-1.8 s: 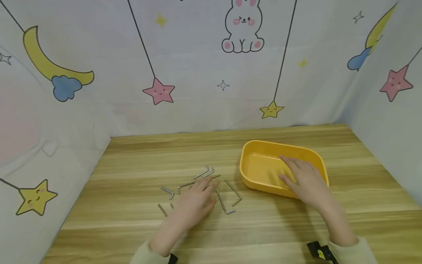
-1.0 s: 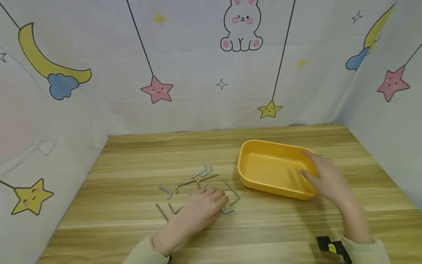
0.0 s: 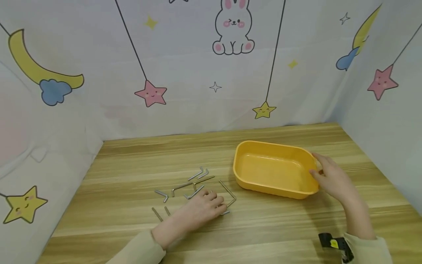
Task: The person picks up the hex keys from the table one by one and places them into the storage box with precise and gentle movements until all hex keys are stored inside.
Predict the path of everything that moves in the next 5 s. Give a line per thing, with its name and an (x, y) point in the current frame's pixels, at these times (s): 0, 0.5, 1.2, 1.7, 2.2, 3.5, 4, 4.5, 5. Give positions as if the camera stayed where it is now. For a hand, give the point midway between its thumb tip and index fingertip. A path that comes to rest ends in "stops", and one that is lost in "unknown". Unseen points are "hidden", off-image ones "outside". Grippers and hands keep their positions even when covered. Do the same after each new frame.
silver hex key: (224, 213) hidden hidden hidden hidden (233, 202) (236, 197) (249, 186) (257, 179)
left hand: (218, 208) (217, 207) (219, 209) (219, 208) (220, 207) (229, 199) (232, 196) (242, 183) (249, 177)

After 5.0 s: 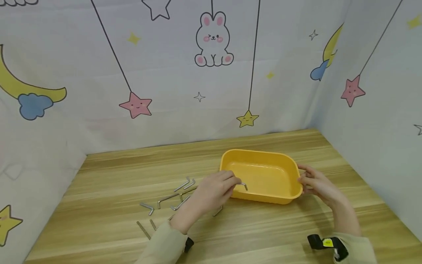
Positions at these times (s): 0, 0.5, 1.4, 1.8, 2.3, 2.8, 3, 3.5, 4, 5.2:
silver hex key: (240, 184) (244, 180) (248, 179) (249, 180) (248, 179) (248, 175) stops
left hand: (233, 183) (238, 179) (244, 177) (245, 176) (242, 175) (242, 168) (243, 168) (243, 169) (241, 174) (230, 189)

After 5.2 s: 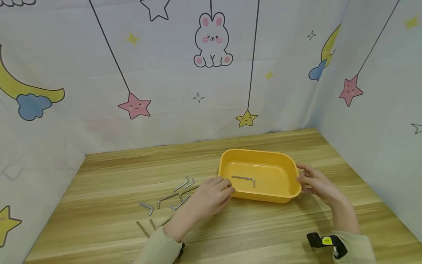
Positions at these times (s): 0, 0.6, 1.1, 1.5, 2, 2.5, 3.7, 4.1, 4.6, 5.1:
slim bronze hex key: (217, 204) (217, 204) (217, 204) (220, 206) (221, 206) (220, 207) (223, 208) (226, 209) (231, 206) (238, 204)
left hand: (228, 192) (223, 198) (219, 202) (219, 201) (218, 200) (218, 201) (219, 201) (223, 203) (225, 202) (227, 200)

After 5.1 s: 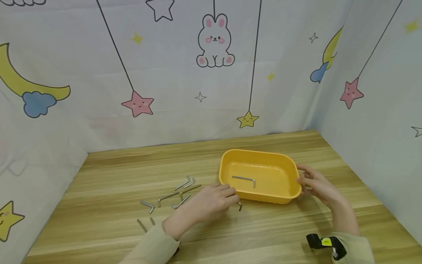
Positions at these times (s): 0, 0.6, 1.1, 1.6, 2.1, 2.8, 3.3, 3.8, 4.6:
slim bronze hex key: (238, 203) (240, 193) (238, 183) (244, 179) (245, 180) (246, 182) (247, 188) stops
left hand: (227, 199) (230, 191) (233, 184) (238, 179) (241, 179) (243, 179) (243, 179) (242, 179) (241, 186)

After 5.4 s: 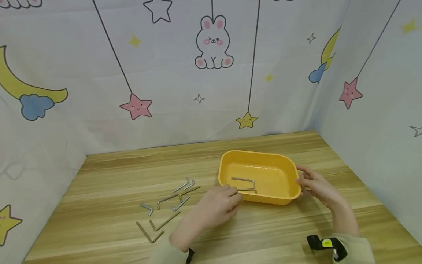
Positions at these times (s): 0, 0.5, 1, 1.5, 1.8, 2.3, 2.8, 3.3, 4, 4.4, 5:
large bronze hex key: (147, 235) (147, 235) (147, 235) (147, 235) (147, 235) (142, 231) (138, 227) (134, 224) (137, 225) (140, 225) (153, 229)
left hand: (235, 203) (231, 212) (212, 223) (191, 223) (177, 223) (165, 223) (160, 228) (159, 229) (158, 232) (158, 232) (162, 237)

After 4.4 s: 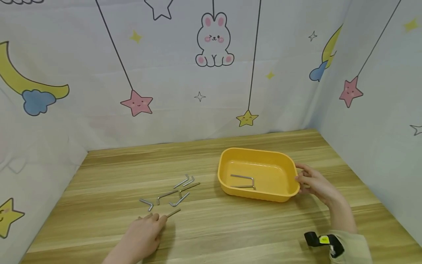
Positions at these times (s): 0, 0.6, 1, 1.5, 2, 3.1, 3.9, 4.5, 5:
large bronze hex key: (140, 219) (152, 222) (162, 226) (176, 230) (184, 219) (217, 189) (232, 170) (239, 165) (246, 168)
left hand: (158, 228) (162, 231) (165, 235) (168, 225) (177, 217) (206, 188) (221, 169) (229, 160) (236, 163)

